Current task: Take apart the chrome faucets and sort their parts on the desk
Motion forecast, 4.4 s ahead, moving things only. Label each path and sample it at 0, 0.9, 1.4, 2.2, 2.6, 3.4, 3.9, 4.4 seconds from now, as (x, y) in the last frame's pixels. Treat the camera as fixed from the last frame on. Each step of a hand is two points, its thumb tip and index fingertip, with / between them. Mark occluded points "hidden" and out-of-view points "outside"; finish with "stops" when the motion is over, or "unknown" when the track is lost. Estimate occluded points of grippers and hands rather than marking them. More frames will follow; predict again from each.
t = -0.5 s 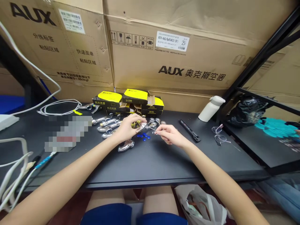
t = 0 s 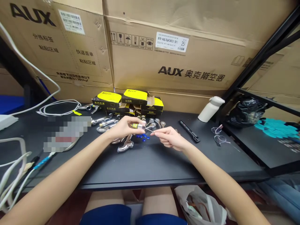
screwdriver with red and blue handle: (154, 133) (154, 131) (154, 132) (156, 131) (156, 135) (164, 172) (162, 158) (162, 158)
chrome faucet lever handle: (142, 128) (145, 121) (143, 121) (142, 119) (142, 120) (139, 114) stops
left hand: (145, 133)/(145, 127) (146, 123)/(145, 130) (146, 123)/(142, 129) (144, 121)/(141, 127) (146, 121)/(146, 127) (142, 115)/(142, 121) stops
right hand: (156, 134)/(151, 136) (156, 134)/(153, 135) (156, 133)/(156, 136) (157, 134)/(159, 136) (156, 137)/(158, 139) (141, 157)/(148, 153) (150, 141)/(150, 141) (160, 138)/(156, 138)

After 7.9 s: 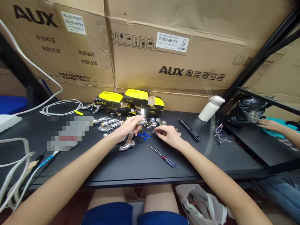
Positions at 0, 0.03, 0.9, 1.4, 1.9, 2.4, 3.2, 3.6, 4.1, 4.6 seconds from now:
screwdriver with red and blue handle: (163, 157) (163, 157) (163, 157) (163, 157) (163, 157) (163, 157) (163, 157) (163, 157) (163, 157) (159, 138)
chrome faucet lever handle: (142, 116) (142, 116) (155, 124) (168, 117) (168, 118) (174, 120) (171, 124) stops
chrome faucet lever handle: (179, 133) (179, 133) (179, 133) (179, 133) (179, 133) (179, 133) (178, 135) (173, 136) (147, 115) (143, 120)
yellow and brass valve cartridge: hidden hidden hidden (172, 134) (172, 134) (172, 134) (172, 133) (165, 133) (140, 120) hidden
left hand: (145, 116)/(142, 124) (145, 116)/(142, 124) (154, 129)/(158, 129) (135, 111)/(134, 108) (136, 116)/(134, 112) (135, 119)/(135, 117) (135, 115)/(136, 114) (144, 119)/(144, 117) (148, 122)/(146, 115) (145, 126)/(147, 119)
right hand: (159, 133)/(154, 132) (159, 132)/(155, 131) (155, 134)/(153, 129) (167, 120)/(169, 117) (170, 120)/(170, 116) (176, 124)/(174, 122) (173, 132)/(176, 132) (170, 140)/(163, 134) (160, 142)/(161, 138) (161, 139)/(161, 141)

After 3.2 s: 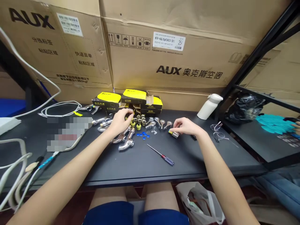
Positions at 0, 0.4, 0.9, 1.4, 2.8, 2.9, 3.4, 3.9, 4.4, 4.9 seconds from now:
screwdriver with red and blue handle: (161, 155) (161, 155) (161, 155) (157, 137) (157, 126) (156, 128) (155, 130) stops
chrome faucet lever handle: (176, 134) (169, 135) (144, 114) (140, 120) (140, 122) (142, 122) (141, 125) stops
yellow and brass valve cartridge: (171, 132) (164, 132) (138, 119) hidden (136, 122) (136, 124) hidden hidden hidden hidden
left hand: (134, 115)/(135, 114) (142, 118)/(142, 116) (146, 121)/(144, 115) (144, 125)/(145, 119) (144, 128)/(146, 124) (145, 130)/(146, 125) (145, 121)/(138, 134) (146, 121)/(139, 131) (147, 122)/(140, 130) (147, 124)/(140, 131)
right hand: (171, 131)/(175, 130) (168, 138)/(161, 133) (158, 141)/(159, 137) (159, 138)/(159, 140) (159, 129)/(158, 131) (158, 129)/(157, 133) (157, 132)/(154, 133) (158, 131)/(157, 133) stops

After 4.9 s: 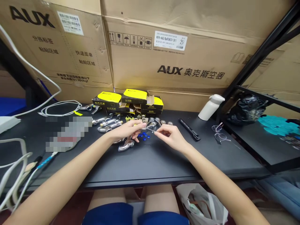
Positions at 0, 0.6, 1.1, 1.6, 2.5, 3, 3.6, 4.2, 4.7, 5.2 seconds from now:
screwdriver with red and blue handle: (155, 132) (158, 129) (162, 141) (164, 142) (169, 144) stops
chrome faucet lever handle: (142, 126) (142, 125) (135, 116) (137, 116) (138, 116) (149, 123) (169, 116) (172, 115) (178, 120) (173, 127)
yellow and brass valve cartridge: hidden hidden (130, 120) (131, 120) hidden hidden (134, 113) (123, 114) hidden hidden
left hand: (147, 125)/(141, 131) (146, 122)/(141, 130) (138, 112)/(138, 117) (138, 112)/(139, 119) (140, 114)/(138, 121) (150, 126)/(150, 130) (140, 115)/(136, 112) (125, 116)/(125, 113) (125, 117)/(123, 117) (124, 115)/(122, 117)
right hand: (157, 133)/(157, 136) (159, 130)/(159, 133) (163, 142)/(163, 144) (153, 141)/(153, 143) (161, 133)/(159, 135) (157, 130)/(156, 127) (170, 117)/(170, 116) (173, 116)/(175, 113) (177, 122)/(175, 121) (177, 130)/(173, 126)

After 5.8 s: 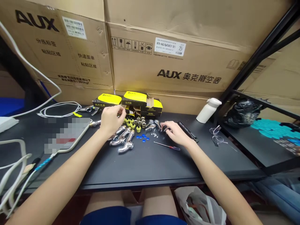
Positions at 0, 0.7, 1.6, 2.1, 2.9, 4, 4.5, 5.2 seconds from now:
chrome faucet body: (126, 146) (126, 146) (126, 146) (126, 146) (126, 146) (126, 146) (126, 146) (129, 152)
left hand: (124, 111)/(124, 113) (126, 112)/(126, 114) (127, 112)/(126, 114) (128, 113)/(128, 115) (127, 127)/(127, 123) (112, 134)/(105, 123) (113, 136)/(108, 128) (130, 164)/(129, 161)
right hand: (168, 130)/(159, 128) (166, 127)/(167, 125) (175, 126)/(172, 120) (159, 129)/(152, 127) (175, 118)/(171, 117) stops

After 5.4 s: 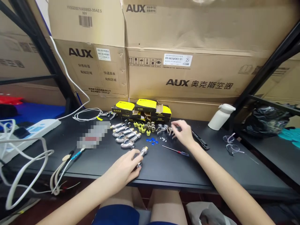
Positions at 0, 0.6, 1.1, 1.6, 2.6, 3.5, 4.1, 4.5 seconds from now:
chrome faucet body: (141, 156) (122, 146) (147, 123) (149, 129) (149, 131) (150, 130) stops
small metal faucet nozzle: (153, 129) (153, 127) (159, 131) (157, 137) (155, 138) (158, 138) (160, 140) (159, 136)
left hand: (140, 167)/(143, 165) (124, 143)/(127, 141) (151, 120)/(152, 121) (153, 128)/(151, 128) (153, 129)/(153, 133) (153, 128)/(153, 131) (154, 129)/(154, 130) (154, 128)/(153, 128)
right hand: (173, 126)/(171, 125) (152, 130)/(153, 129) (159, 135)/(158, 128) (157, 142)/(154, 138) (158, 144)/(154, 141) (157, 143)/(155, 139) (155, 143)/(157, 144) (156, 142)/(156, 138)

